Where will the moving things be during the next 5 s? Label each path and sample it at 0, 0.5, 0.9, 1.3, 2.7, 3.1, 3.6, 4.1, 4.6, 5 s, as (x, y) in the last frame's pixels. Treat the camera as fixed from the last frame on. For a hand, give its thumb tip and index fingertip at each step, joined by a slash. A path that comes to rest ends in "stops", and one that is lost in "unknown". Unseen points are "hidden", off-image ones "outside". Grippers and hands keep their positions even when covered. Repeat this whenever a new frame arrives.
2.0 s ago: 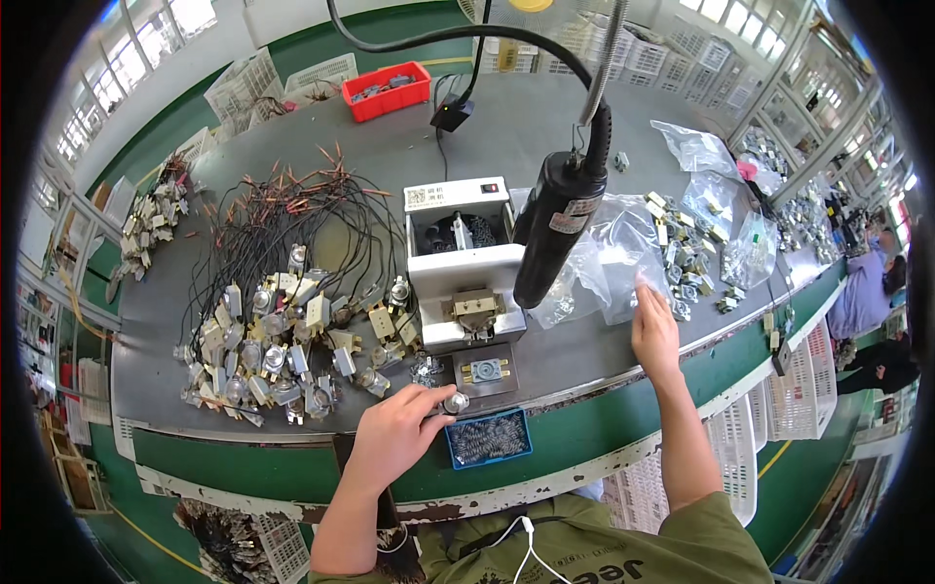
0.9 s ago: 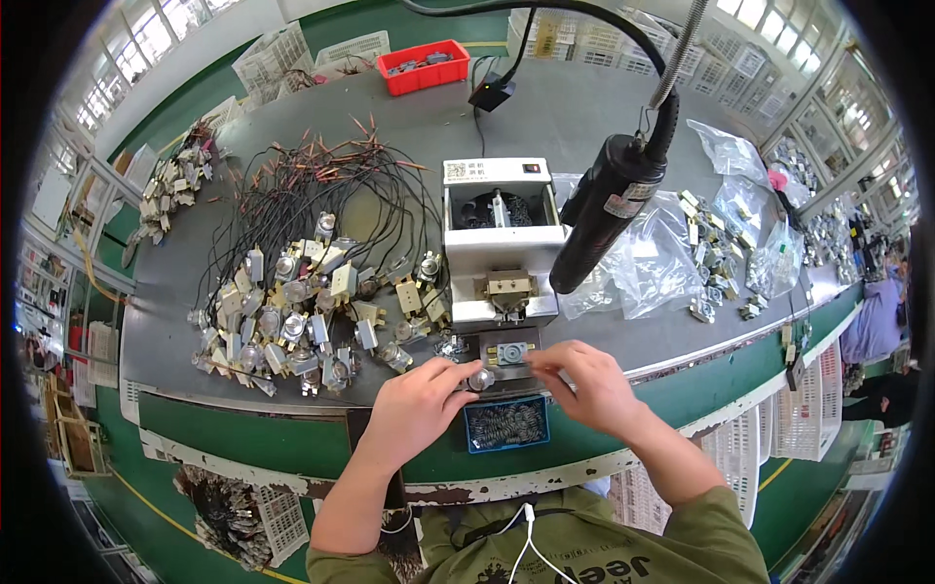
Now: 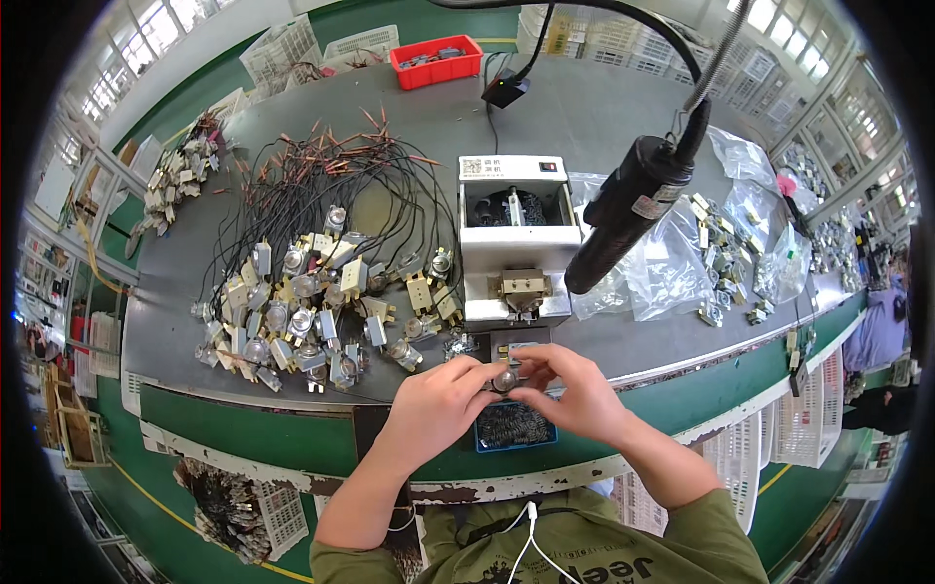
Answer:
black electric screwdriver: (628, 213) (628, 213) (628, 213) (648, 241) (611, 326) (607, 326) (595, 331) (573, 318) (564, 325) (610, 326)
round metal cap with black capillary wire: (505, 380) (516, 378) (503, 365) (528, 352) hidden hidden hidden hidden hidden hidden
thermostat body with brass terminals: (514, 350) (514, 350) (514, 350) (536, 354) hidden hidden hidden hidden hidden hidden
left hand: (495, 400)/(503, 368) (507, 406)/(513, 369) (495, 384)/(500, 350) (520, 369)/(522, 343) (523, 368)/(523, 343) (527, 369)/(519, 347) (523, 370)/(521, 344) (520, 367)/(510, 349) (519, 368)/(509, 348) (519, 369)/(518, 344)
right hand: (524, 386)/(520, 354) (521, 390)/(516, 350) (581, 348)/(591, 305) (593, 270)/(630, 194) (562, 325)/(662, 235) (554, 323)/(655, 232) (540, 334)/(633, 228) (509, 333)/(582, 222) (504, 335)/(565, 236) (543, 327)/(638, 215)

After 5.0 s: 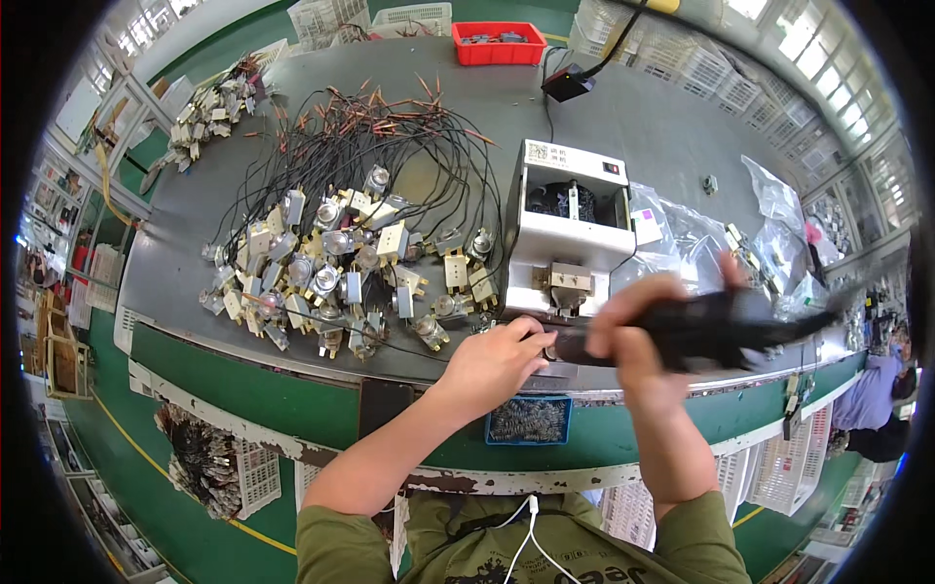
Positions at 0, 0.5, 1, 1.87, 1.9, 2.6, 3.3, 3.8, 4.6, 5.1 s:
black electric screwdriver: (672, 334) (679, 283) (680, 277) (669, 253) (669, 257) (675, 327) (667, 338) (654, 330) (665, 242) (665, 242)
left hand: (543, 364)/(546, 338) (546, 366)/(553, 338) (548, 367)/(553, 338) (547, 368)/(554, 339) (547, 368)/(554, 339) (547, 367)/(552, 338) (547, 367)/(552, 337) (543, 365)/(557, 338) (299, 387)/(288, 358) (267, 419)/(243, 407)
right hand: (602, 325)/(714, 232) (613, 268)/(718, 192) (614, 259)/(722, 194) (608, 253)/(698, 162) (605, 258)/(700, 168) (613, 324)/(713, 248) (598, 331)/(699, 265) (591, 330)/(686, 260) (679, 356)/(768, 301) (622, 384)/(668, 349)

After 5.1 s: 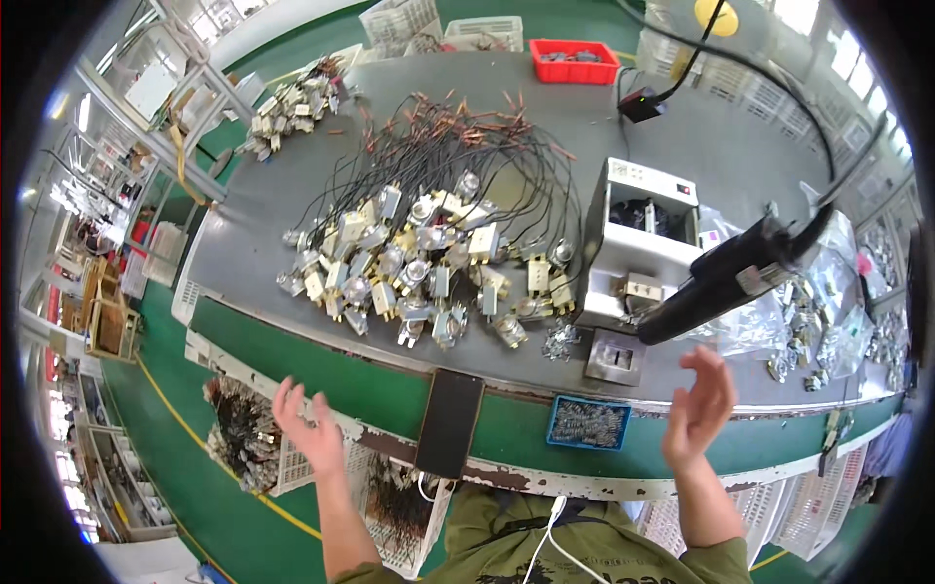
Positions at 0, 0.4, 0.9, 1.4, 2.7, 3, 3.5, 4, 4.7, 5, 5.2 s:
black electric screwdriver: (723, 279) (723, 279) (723, 279) (723, 279) (723, 279) (723, 279) (763, 306) (754, 345) (709, 321) (702, 351) (704, 338)
round metal cap with black capillary wire: (526, 308) (552, 366) (583, 440) (669, 425) (604, 355) (619, 360) stops
thermostat body with brass terminals: (541, 307) (562, 366) (589, 446) (676, 433) (613, 357) (626, 363) stops
left hand: (324, 403)/(302, 389) (525, 321)/(520, 294) (537, 420)/(545, 389) (410, 303)/(419, 284) (587, 376)/(592, 357) (597, 372)/(616, 348) (602, 375)/(619, 355) (600, 374)/(616, 355) (603, 375)/(612, 359) (600, 372)/(617, 355) (601, 374)/(611, 360)
right hand: (675, 395)/(720, 362) (619, 401)/(618, 377) (560, 453)/(558, 406) (634, 445)/(637, 402) (619, 376)/(617, 355) (650, 363)/(655, 341) (702, 325)/(780, 223) (735, 346)/(789, 247) (658, 328)/(727, 248) (654, 332)/(746, 284) (651, 329)/(736, 268)

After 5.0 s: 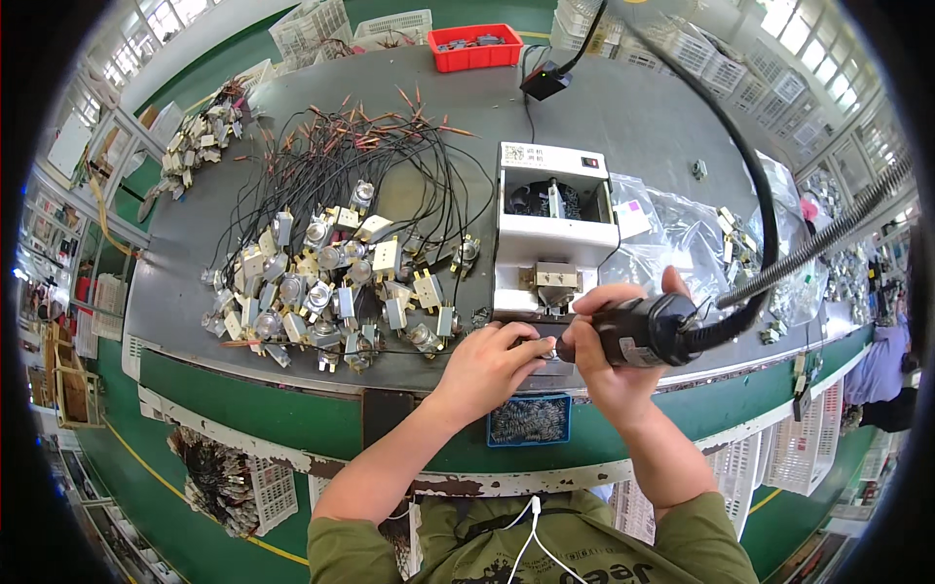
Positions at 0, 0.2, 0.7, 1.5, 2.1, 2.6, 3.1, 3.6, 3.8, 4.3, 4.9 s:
black electric screwdriver: (637, 333) (638, 318) (660, 325) (659, 336) (623, 322) (613, 325) (679, 302) (573, 235) stops
round metal cap with black capillary wire: (549, 349) (551, 349) (552, 352) (544, 346) hidden hidden (545, 345) (522, 385) stops
thermostat body with brass terminals: (554, 353) (555, 353) (557, 357) hidden hidden hidden (552, 352) (533, 350) (544, 349) stops
left hand: (535, 365)/(549, 344) (536, 366)/(544, 351) (545, 365)/(548, 350) (533, 372)/(534, 349) (535, 365)/(532, 340) (537, 365)/(532, 343) (529, 364)/(537, 337) (512, 403)/(521, 375) stops
right hand: (577, 322)/(675, 258) (574, 319)/(661, 242) (591, 350)/(692, 233) (597, 344)/(729, 238) (558, 324)/(663, 231) (542, 327)/(626, 249) (626, 299)/(728, 219) (553, 361)/(551, 344) (562, 376)/(565, 366) (565, 412)/(567, 400) (579, 411)/(582, 406)

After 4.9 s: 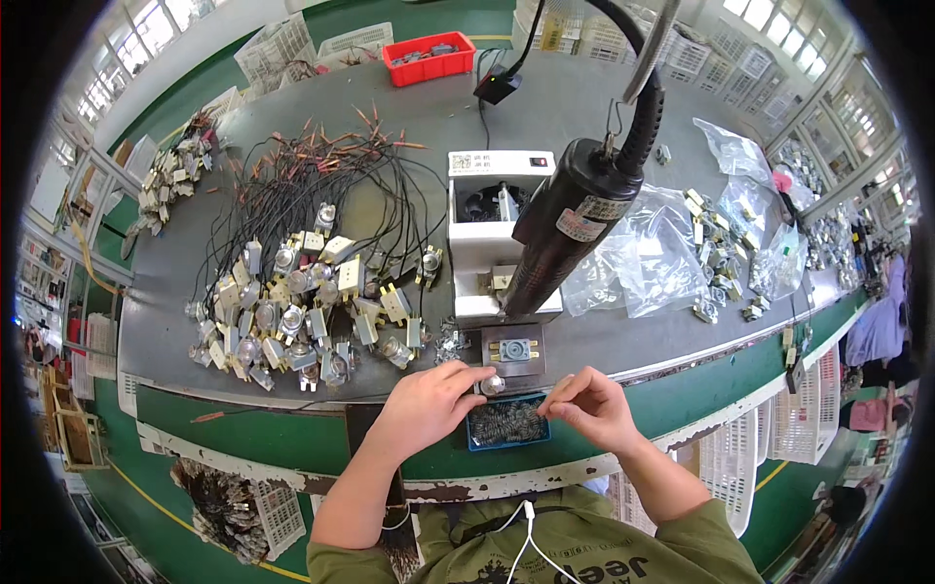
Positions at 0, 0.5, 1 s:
right hand: (554, 409)/(557, 403) (571, 376)/(576, 367) (588, 313)/(593, 300)

